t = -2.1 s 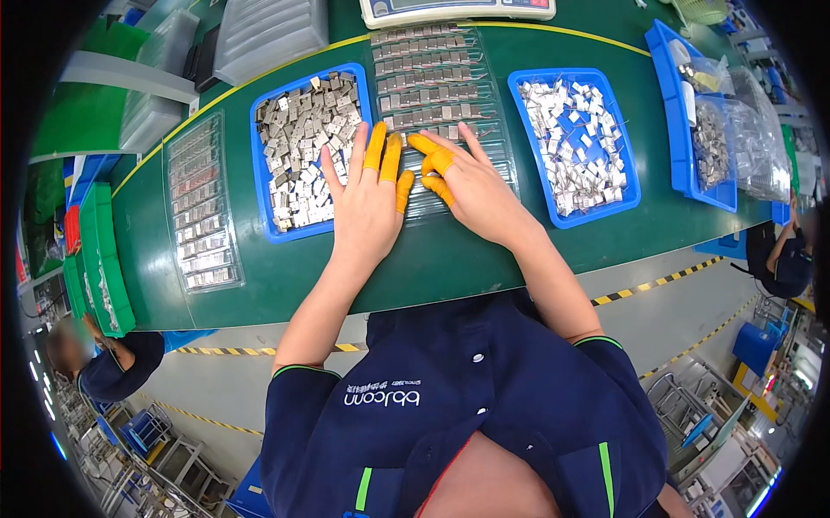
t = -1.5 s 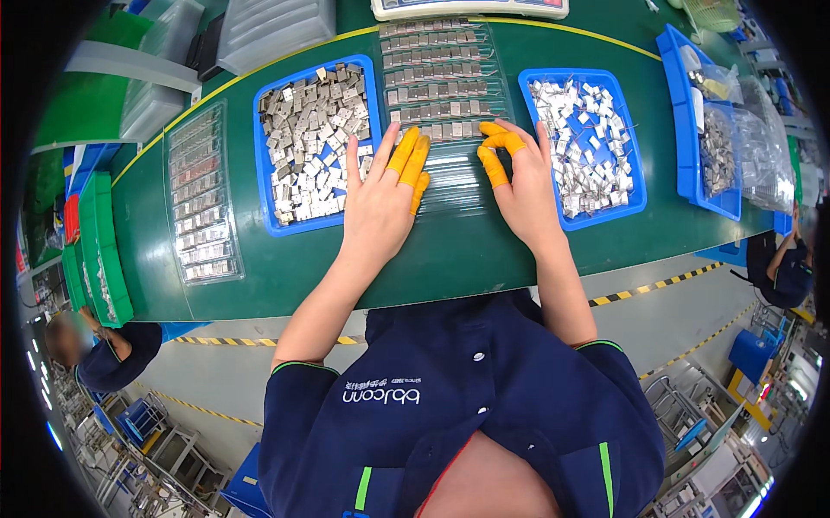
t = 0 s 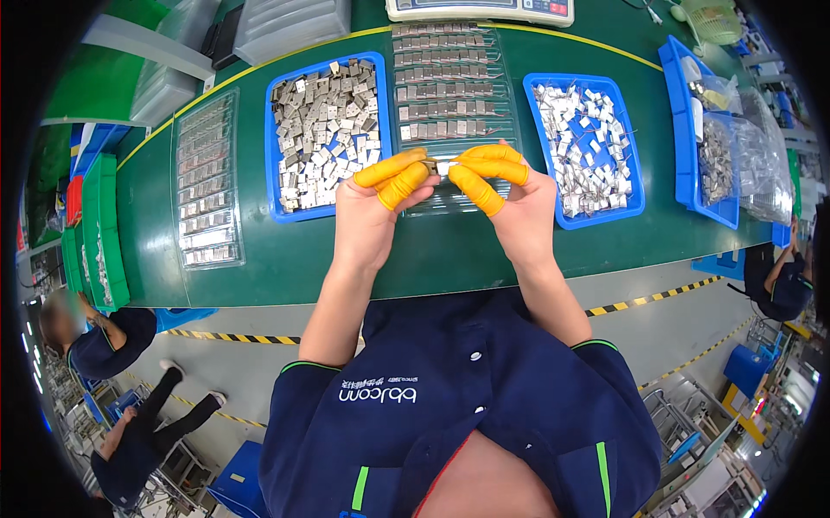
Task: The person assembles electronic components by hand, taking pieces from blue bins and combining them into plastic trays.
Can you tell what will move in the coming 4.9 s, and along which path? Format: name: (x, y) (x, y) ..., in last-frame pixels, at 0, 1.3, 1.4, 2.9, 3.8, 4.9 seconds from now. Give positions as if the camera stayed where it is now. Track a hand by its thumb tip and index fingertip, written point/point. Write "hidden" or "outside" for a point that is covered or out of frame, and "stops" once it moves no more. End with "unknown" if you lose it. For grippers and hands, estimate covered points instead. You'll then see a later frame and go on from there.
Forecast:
metal-cased component with wire: (437, 167) (471, 210) (473, 206) (479, 164) (486, 125) (491, 128)
left hand: (414, 173)/(417, 152) (461, 210)/(455, 174) (464, 207)/(458, 170) (470, 164)/(452, 157) (477, 127)/(469, 115) (470, 149)/(470, 125)
right hand: (462, 178)/(460, 168) (463, 227)/(452, 199) (463, 221)/(455, 193) (491, 179)/(486, 160) (509, 132)/(507, 118) (518, 134)/(513, 125)

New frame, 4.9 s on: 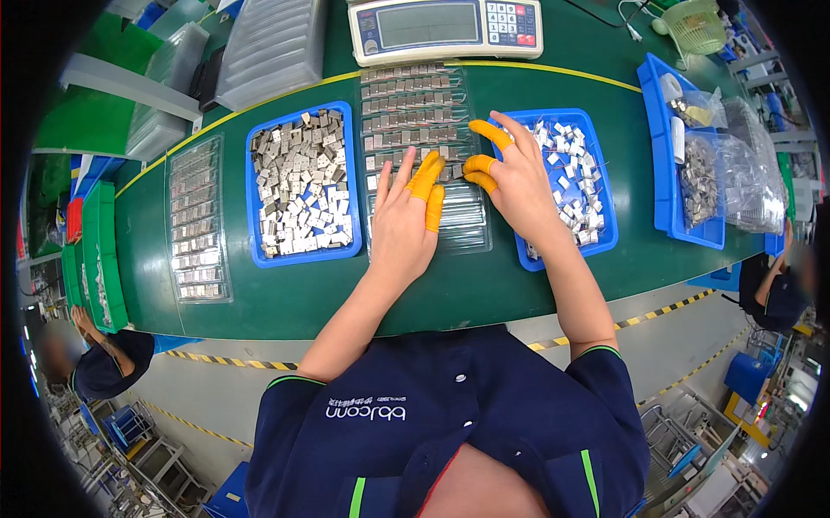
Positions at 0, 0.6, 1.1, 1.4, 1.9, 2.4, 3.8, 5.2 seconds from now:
left hand: (433, 195)/(433, 171) (462, 210)/(450, 179) (387, 224)/(366, 193) (400, 226)/(372, 193) unknown
right hand: (482, 176)/(477, 167) (503, 173)/(487, 158) (451, 219)/(432, 194) (421, 217)/(407, 193) (417, 218)/(404, 193) (414, 217)/(403, 195) (476, 214)/(471, 196) (495, 208)/(488, 183)

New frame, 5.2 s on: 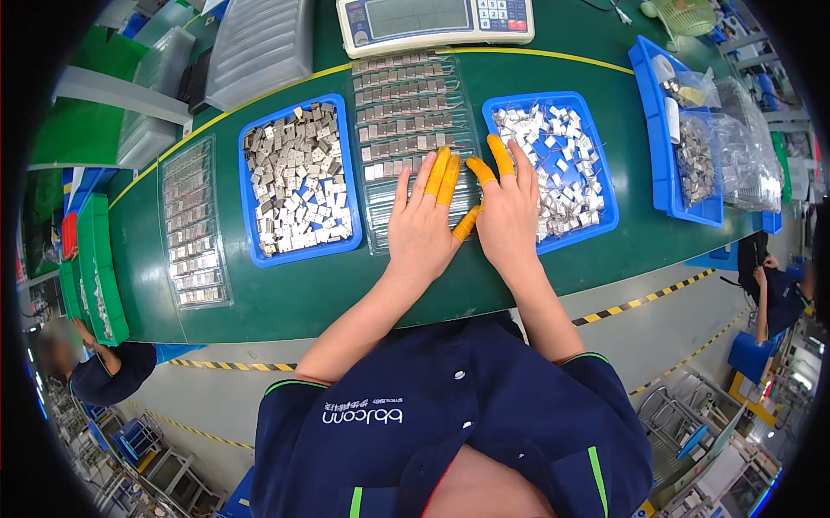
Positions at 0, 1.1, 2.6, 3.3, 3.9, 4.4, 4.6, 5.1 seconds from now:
white insert with wire: hidden hidden hidden hidden hidden (606, 176) (550, 179) (500, 171)
left hand: (475, 212)/(455, 164) (380, 228)/(366, 196) (450, 258)/(439, 217) (445, 259)/(432, 220) (274, 216)/(252, 203) (290, 191)/(273, 191) (291, 187)/(276, 188) (269, 200)/(265, 186)
right hand: (495, 195)/(487, 170) (541, 218)/(569, 187) unknown

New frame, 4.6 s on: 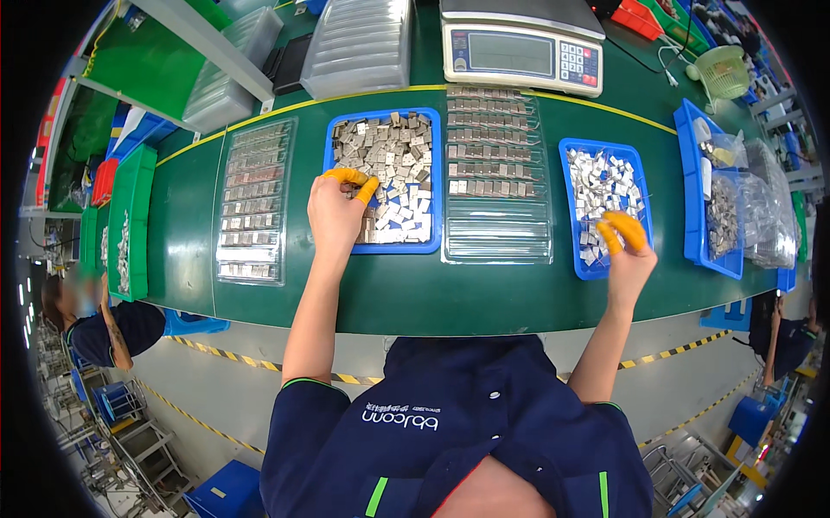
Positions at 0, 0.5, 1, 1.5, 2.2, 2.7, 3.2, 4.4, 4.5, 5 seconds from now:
small metal shell: (362, 186) (353, 179) (446, 221) (466, 261) (456, 208) stops
white insert with wire: (604, 219) (562, 207) (459, 224) (475, 262) hidden hidden hidden hidden hidden hidden
small metal shell: hidden hidden hidden hidden hidden hidden hidden (472, 192) (471, 189) (493, 210)
white insert with wire: hidden hidden hidden hidden hidden hidden hidden (650, 211) (644, 213) (632, 213)
left hand: (369, 186)/(353, 184) (352, 191)/(349, 178) (438, 236)/(438, 211) (455, 259)/(444, 235) (373, 233)/(370, 223) (380, 217)/(372, 204) (398, 197)/(379, 185) (454, 199)/(459, 179) (457, 195)/(459, 175) (478, 215)/(482, 198)
right hand: (605, 226)/(615, 212) (568, 216)/(567, 200) (477, 233)/(476, 212) (473, 267)/(465, 245) (464, 214)/(465, 207) (599, 213)/(607, 193) (616, 234)/(624, 223) (649, 219)/(656, 208) (649, 221)/(654, 210) (633, 224)/(636, 215)

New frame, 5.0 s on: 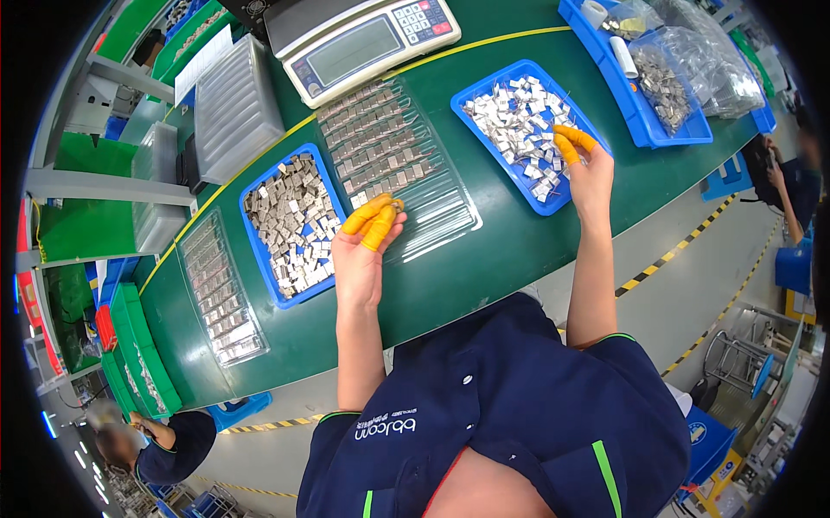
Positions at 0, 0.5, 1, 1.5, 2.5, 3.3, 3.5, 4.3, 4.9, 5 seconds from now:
small metal shell: (397, 205) (414, 209) (402, 228) (401, 241) (384, 252) (361, 227) (367, 216) stops
white insert with wire: (552, 131) (464, 181) (418, 227) (418, 238) hidden hidden hidden hidden hidden hidden
left hand: (383, 217)/(384, 198) (403, 220)/(399, 197) (398, 236)/(393, 218) (401, 247)/(398, 228) (388, 244)/(390, 249) (333, 256)/(350, 251) (300, 270)/(317, 262) (335, 222)/(326, 211) (325, 224)/(319, 217) (328, 229)/(322, 220)
right hand: (558, 141)/(559, 130) (477, 186)/(472, 171) (433, 233)/(426, 219) (424, 239)/(421, 223) (414, 246)/(395, 230) (386, 228)/(378, 220) (399, 208)/(387, 203) (546, 151)/(548, 132) (550, 128)/(558, 122) (550, 127)/(557, 121)

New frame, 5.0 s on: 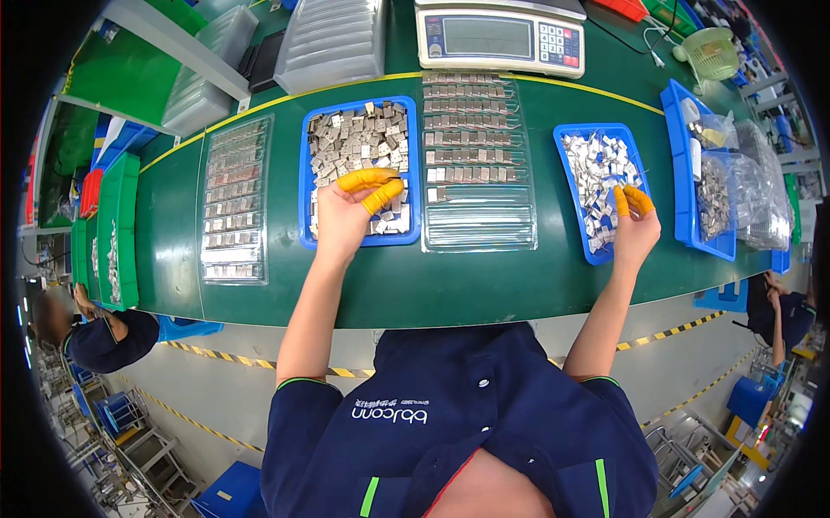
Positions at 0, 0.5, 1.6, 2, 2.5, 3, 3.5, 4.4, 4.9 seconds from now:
small metal shell: (399, 177) (452, 201) (456, 215) (472, 247) (465, 220) (462, 228) (458, 215) (451, 194) (451, 194)
white insert with wire: (619, 185) (595, 177) (472, 219) (483, 251) hidden hidden hidden hidden hidden
left hand: (395, 189)/(392, 177) (443, 213)/(444, 196) (448, 227)/(443, 203) (461, 247)/(440, 224) (448, 222)/(429, 209) (450, 242)/(445, 233) (427, 220)/(434, 229) (336, 200)/(337, 196) (352, 189)/(338, 184)
right hand: (619, 192)/(626, 189) (600, 189)/(604, 181) (484, 225)/(483, 200) (482, 259)/(470, 228) (475, 230)/(468, 211) (474, 245)/(467, 214) (475, 218)/(477, 198) (508, 190)/(514, 173) (600, 202)/(608, 190)

